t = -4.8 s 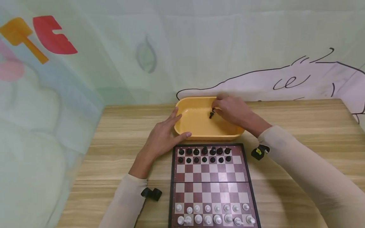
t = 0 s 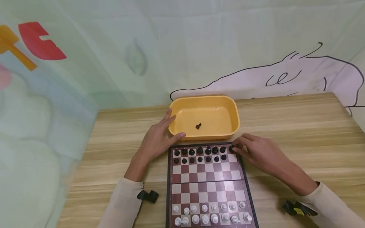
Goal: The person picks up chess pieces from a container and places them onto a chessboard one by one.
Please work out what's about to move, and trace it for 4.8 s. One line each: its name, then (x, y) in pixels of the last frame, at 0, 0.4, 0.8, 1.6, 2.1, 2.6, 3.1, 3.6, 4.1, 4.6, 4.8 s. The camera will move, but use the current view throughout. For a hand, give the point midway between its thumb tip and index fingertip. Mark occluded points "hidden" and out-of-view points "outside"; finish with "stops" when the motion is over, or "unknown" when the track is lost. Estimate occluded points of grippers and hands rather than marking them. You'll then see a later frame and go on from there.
right hand: (225, 147) (225, 147) (226, 147) (225, 146) (219, 134) (211, 123) (203, 120) (199, 122) (195, 124) stops

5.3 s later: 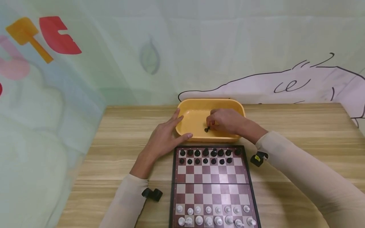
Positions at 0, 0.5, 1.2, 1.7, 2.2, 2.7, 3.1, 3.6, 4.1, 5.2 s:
black chess pawn: (207, 129) (209, 126) (229, 129) (238, 132) (241, 137) (240, 146) (240, 152) (240, 158) (238, 159) (237, 163)
right hand: (203, 128) (206, 126) (225, 130) (235, 132) (238, 137) (235, 145) (234, 151) (234, 157) (233, 157) (232, 159)

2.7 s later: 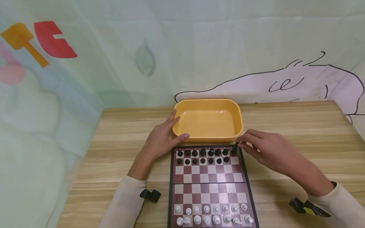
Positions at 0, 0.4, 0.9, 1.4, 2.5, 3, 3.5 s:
black chess pawn: (236, 145) (236, 151) (237, 157) (235, 159) stops
right hand: (231, 144) (231, 150) (231, 156) (229, 156) (229, 158) stops

